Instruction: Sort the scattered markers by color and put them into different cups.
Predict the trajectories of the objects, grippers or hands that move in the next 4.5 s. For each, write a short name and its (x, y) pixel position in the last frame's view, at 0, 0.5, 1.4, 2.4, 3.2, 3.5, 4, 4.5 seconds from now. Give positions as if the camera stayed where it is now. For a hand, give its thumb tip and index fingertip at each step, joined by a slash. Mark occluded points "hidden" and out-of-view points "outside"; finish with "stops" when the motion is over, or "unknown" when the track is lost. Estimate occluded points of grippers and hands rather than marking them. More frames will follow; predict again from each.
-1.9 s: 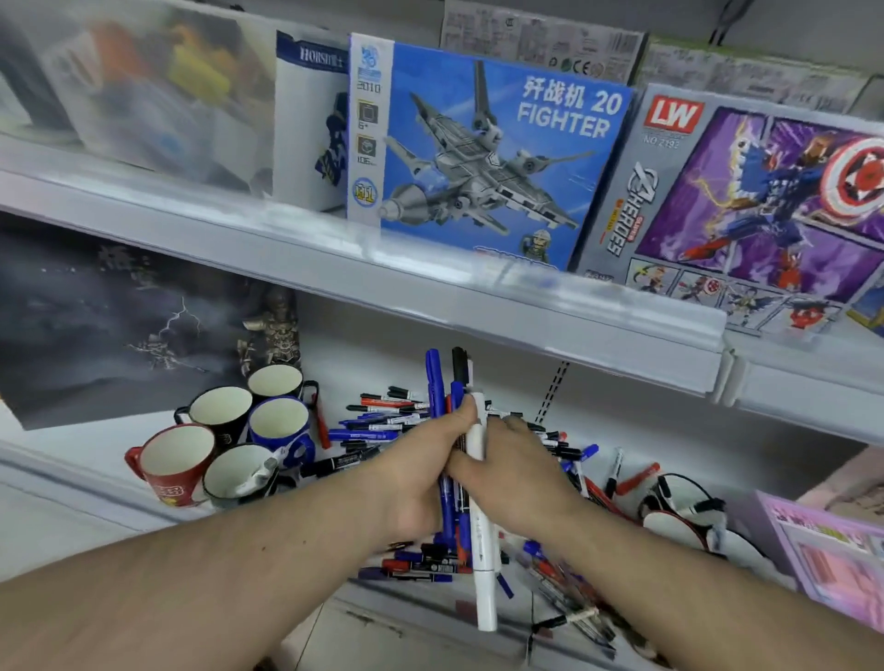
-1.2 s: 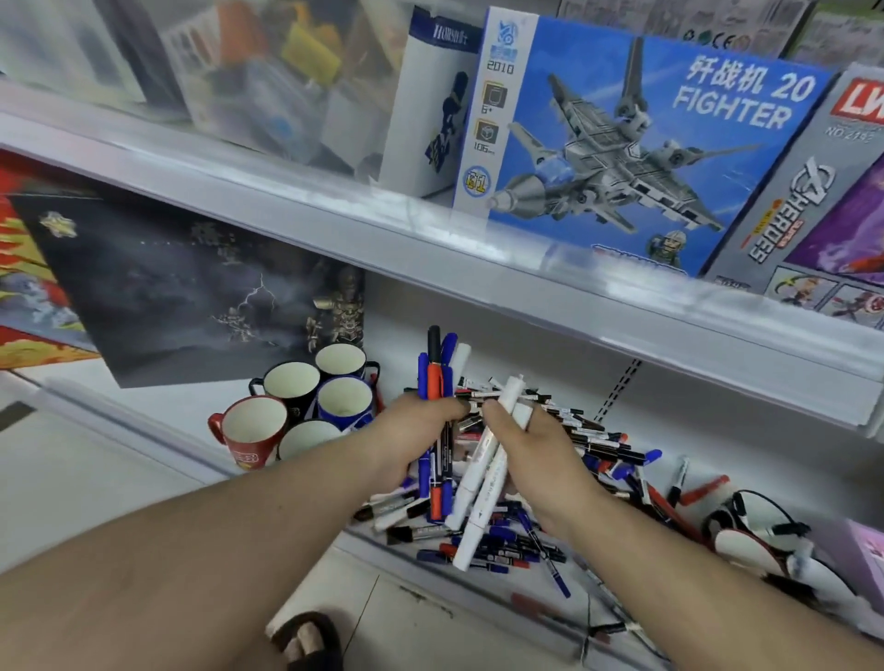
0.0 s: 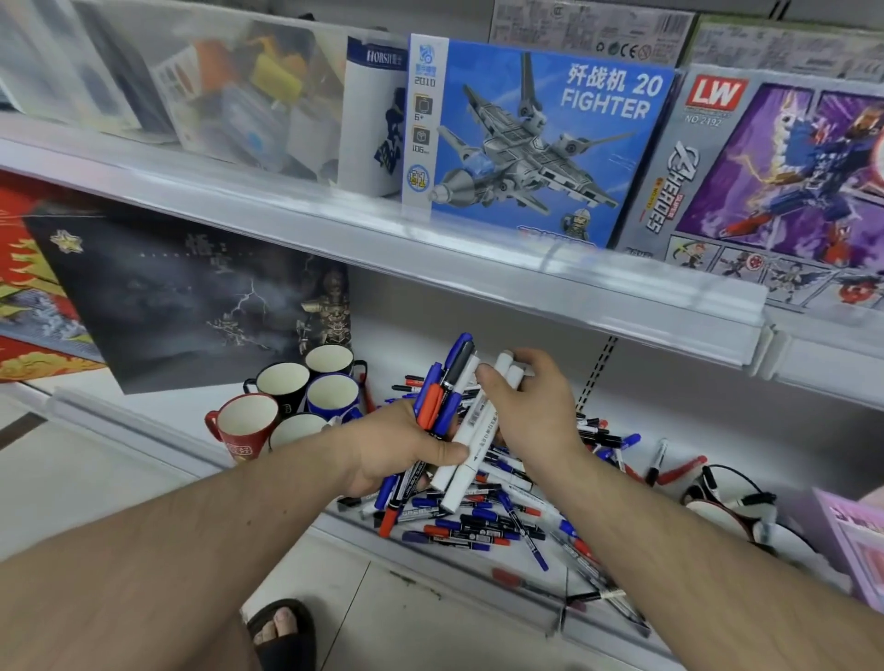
bunch of blue, red and black markers: (427, 426) (306, 370) (270, 360) (264, 378) (235, 377) (258, 379) (294, 404) (378, 425)
pair of thick white markers: (478, 430) (449, 398) (296, 434) stops
single white marker: (449, 401) (324, 356) (286, 347) (391, 365) (304, 430) stops
black markers with blue caps: hidden hidden hidden hidden (250, 345) (271, 345) (347, 363) (446, 409)
left hand: (464, 458)/(462, 443) (341, 388)/(329, 388) (301, 367)/(293, 361) (282, 396)/(296, 394) (253, 400)/(274, 382) (271, 407)/(294, 388) (336, 405)/(348, 402) (425, 425)/(422, 434)
right hand: (482, 363)/(502, 347) (476, 351)/(485, 344) (314, 421)/(316, 420) (411, 354)/(429, 340) (321, 452)/(307, 439) (310, 389)/(293, 393) (368, 350)/(368, 340) (480, 394)/(475, 392)

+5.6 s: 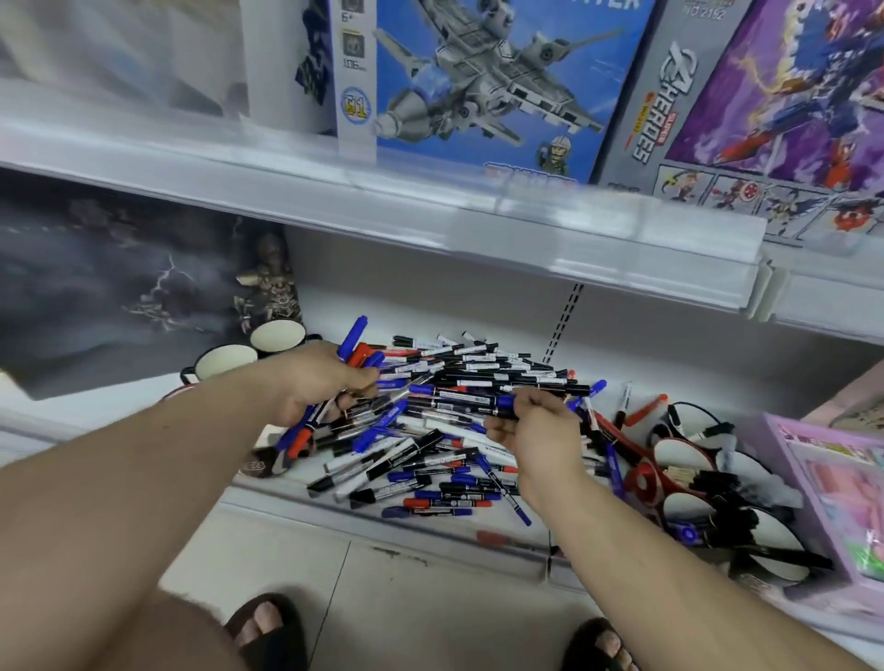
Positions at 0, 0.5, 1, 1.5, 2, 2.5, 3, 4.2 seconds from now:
bunch of blue, red and black markers: (329, 392) (176, 395) (201, 383) (232, 386) (162, 376) (232, 373) hidden hidden
black markers with blue caps: (470, 401) (327, 371) (305, 381) stops
pair of slim red and blue markers: hidden hidden (220, 395) (252, 397) (313, 345) (310, 369) stops
slim blue marker: hidden hidden (181, 372) (222, 367) (154, 374) (234, 364) (293, 320) (304, 375)
left hand: (381, 375)/(376, 387) (216, 358)/(236, 371) (229, 372)/(257, 365) (280, 367)/(286, 374) (198, 355)/(197, 374) (225, 398)/(253, 371) (230, 386)/(215, 359) (439, 437)/(445, 410)
right hand: (517, 406)/(509, 392) (357, 368)/(347, 360) (323, 356)/(324, 366) (249, 341)/(238, 336) (338, 335)/(339, 335) (319, 329)/(319, 331) (324, 315)/(322, 315) (545, 501)/(549, 486)

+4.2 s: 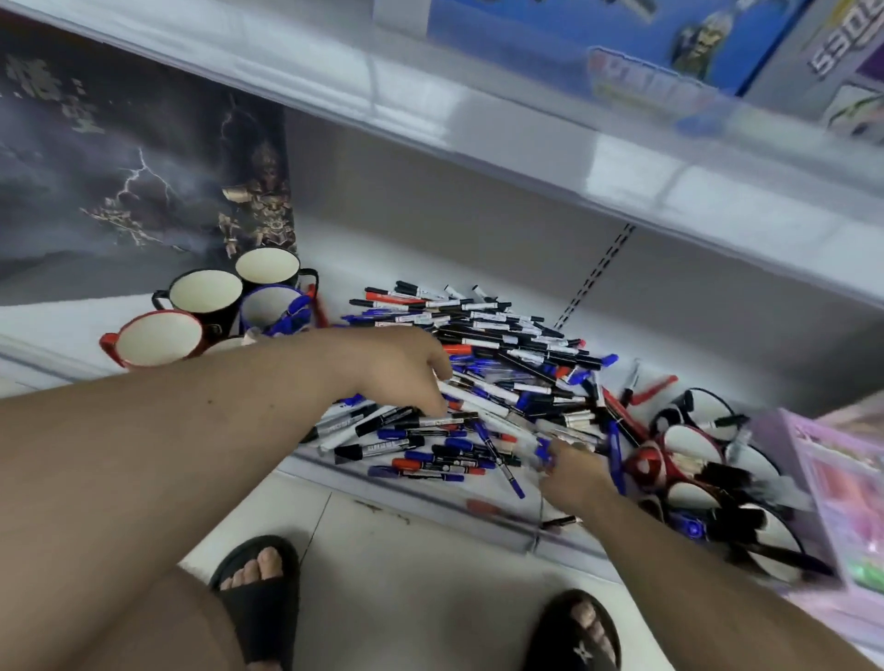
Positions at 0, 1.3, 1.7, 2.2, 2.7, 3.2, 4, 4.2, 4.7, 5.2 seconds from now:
thick red marker: hidden (601, 494) hidden hidden hidden (520, 438) (426, 393) (436, 368) (447, 398) (439, 404)
thick blue marker: hidden hidden hidden hidden hidden (533, 380) (461, 339) (453, 310) (479, 333) (471, 344)
clear pen with blue cap: hidden hidden hidden hidden hidden hidden (485, 341) (477, 308) (499, 340) (491, 353)
bunch of translucent gray pens: hidden hidden hidden hidden hidden (556, 362) (554, 358) (522, 366) (480, 380) (468, 387)
translucent gray pen: hidden hidden hidden hidden hidden hidden (449, 318) (430, 300) (463, 336) (463, 334)
slim black and beige pen: (561, 522) (561, 522) (561, 522) (561, 522) (561, 522) (561, 522) (561, 522) (561, 522) (561, 522) (512, 512)
left hand: (446, 407)/(452, 375) (468, 426)/(457, 416) (484, 431)/(482, 416) (474, 438)/(472, 421) (471, 438)/(465, 427) (480, 406)/(464, 403) (457, 414)/(456, 397) (475, 381)/(471, 369) (466, 427)/(468, 399) (453, 434)/(452, 401)
right hand: (542, 476)/(546, 460) (502, 467)/(506, 468) (554, 516)/(582, 437) (532, 524)/(549, 445) (520, 493)/(514, 455) (506, 391)/(504, 390) (527, 331)/(502, 359) (506, 339)/(497, 356) (509, 419)/(486, 409) (513, 513)/(547, 509)

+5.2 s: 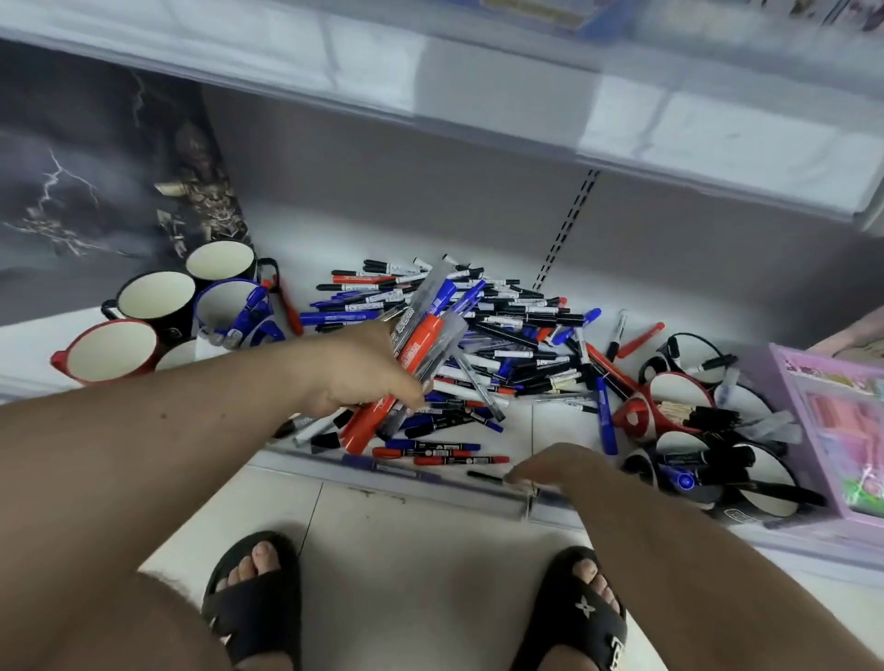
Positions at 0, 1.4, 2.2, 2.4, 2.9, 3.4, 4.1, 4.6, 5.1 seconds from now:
thick red marker: (392, 385) (506, 380) (513, 388) (509, 395) (459, 401) (569, 396) (646, 391) (658, 397) (641, 396)
thick blue marker: (428, 317) (538, 307) (551, 312) (552, 314) (499, 330) (616, 329) (702, 331) (720, 333) (716, 327)
clear pen with blue cap: (450, 324) (551, 306) (559, 315) (560, 324) (516, 329) (618, 329) (693, 342) (707, 349) (704, 344)
bunch of translucent gray pens: (430, 362) (540, 354) (549, 366) (549, 374) (507, 411) (726, 355) (767, 407) hidden hidden
translucent gray pen: (418, 307) (511, 302) (512, 312) (513, 315) (474, 320) (565, 325) (646, 326) (656, 329) (647, 324)
slim black and beige pen: (503, 480) (686, 366) (690, 356) hidden hidden hidden hidden hidden hidden
left hand: (418, 413)/(416, 379) (540, 403)/(538, 370) (537, 414)/(548, 385) (536, 421)/(549, 388) (497, 416)/(498, 388) (600, 412)/(601, 386) (667, 411)/(682, 385) (663, 421)/(703, 395) (644, 423)/(696, 391)
right hand: (504, 481)/(540, 472) (743, 392)/(726, 374) (683, 370)/(675, 369) (601, 303)/(591, 307) (532, 352)/(541, 359) (790, 325)/(783, 328) (820, 401)/(816, 397) (746, 391)/(752, 403) (732, 261)/(701, 309)

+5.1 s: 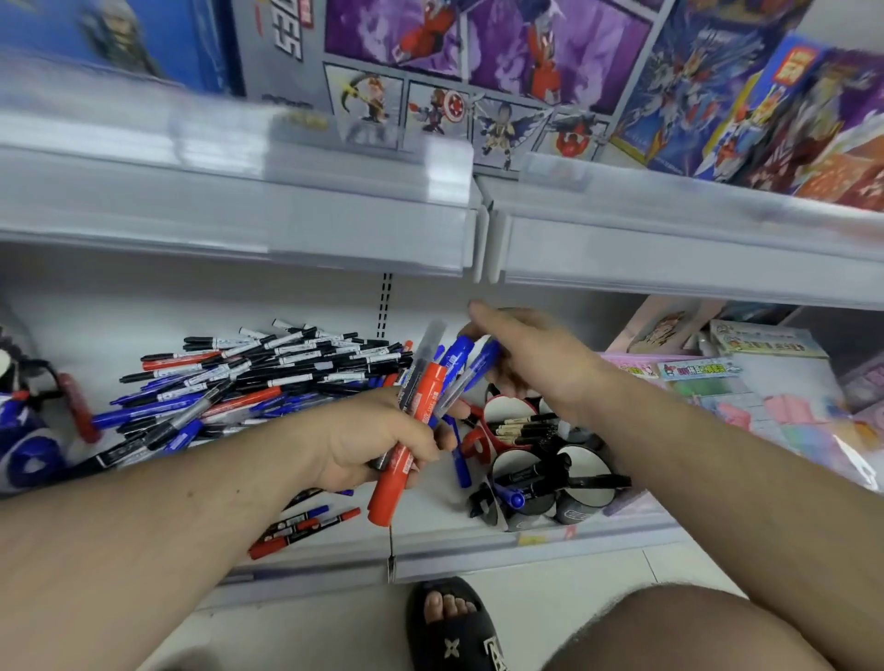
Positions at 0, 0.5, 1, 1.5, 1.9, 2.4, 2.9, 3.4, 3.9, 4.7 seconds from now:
thick red marker: (407, 444) (323, 433) (337, 440) (366, 417) (359, 432) (374, 459) (369, 468) (382, 466) (371, 470) (413, 458)
thick blue marker: (449, 368) (375, 374) (444, 350) (395, 379) (393, 405) (535, 420) (513, 474) (526, 490) stops
clear pen with blue cap: (467, 379) (402, 384) (383, 399) (356, 330) (390, 355) (410, 382) (413, 392) (424, 398) (421, 403) (462, 392)
translucent gray pen: (418, 369) (393, 364) (367, 359) (339, 353) (367, 367) (392, 379) (392, 394) (408, 392) (407, 401) (613, 377)
left hand: (430, 466)/(471, 423) (365, 448)/(392, 416) (377, 447)/(388, 430) (418, 401)/(422, 385) (417, 433)/(392, 419) (434, 457)/(401, 440) (426, 463)/(396, 455) (437, 467)/(407, 449) (433, 472)/(406, 450) (453, 443)/(469, 427)
right hand: (469, 303)/(463, 348) (415, 326)/(416, 343) (521, 305)/(501, 317) (440, 389)/(412, 406) (428, 360)/(427, 336) (553, 383)/(549, 382) (517, 467)/(507, 452) (526, 430)/(513, 432) (416, 358)/(424, 366) (664, 374)/(649, 352)

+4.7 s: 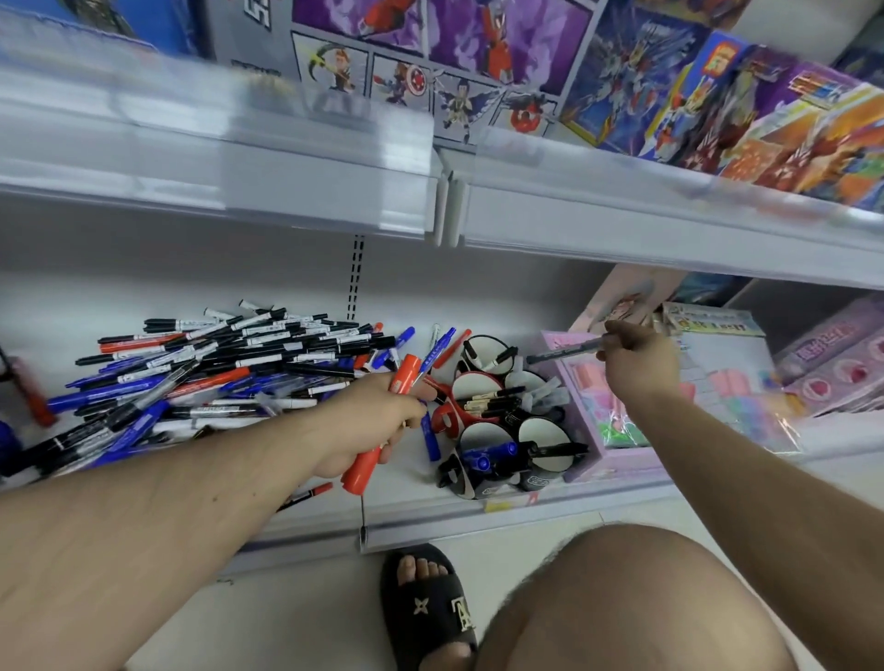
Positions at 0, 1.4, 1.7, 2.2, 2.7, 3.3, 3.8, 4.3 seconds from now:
thick red marker: (381, 425) (364, 420) (346, 370) (486, 348) (488, 440) (479, 449) (479, 449) hidden
clear pen with blue cap: (428, 362) (413, 352) (331, 309) (364, 321) (392, 375) (363, 388) (266, 375) outside
left hand: (420, 410)/(436, 395) (407, 391)/(425, 397) (356, 316)/(368, 338) (355, 318)/(370, 362) (379, 383)/(396, 375) (355, 401)/(368, 387) (224, 396)/(245, 357) outside
right hand: (615, 346)/(603, 326) (431, 305)/(437, 317) (352, 397)/(372, 410) (522, 336)/(506, 340) (492, 439)/(486, 432) (425, 389)/(412, 378) (247, 358)/(265, 369) outside

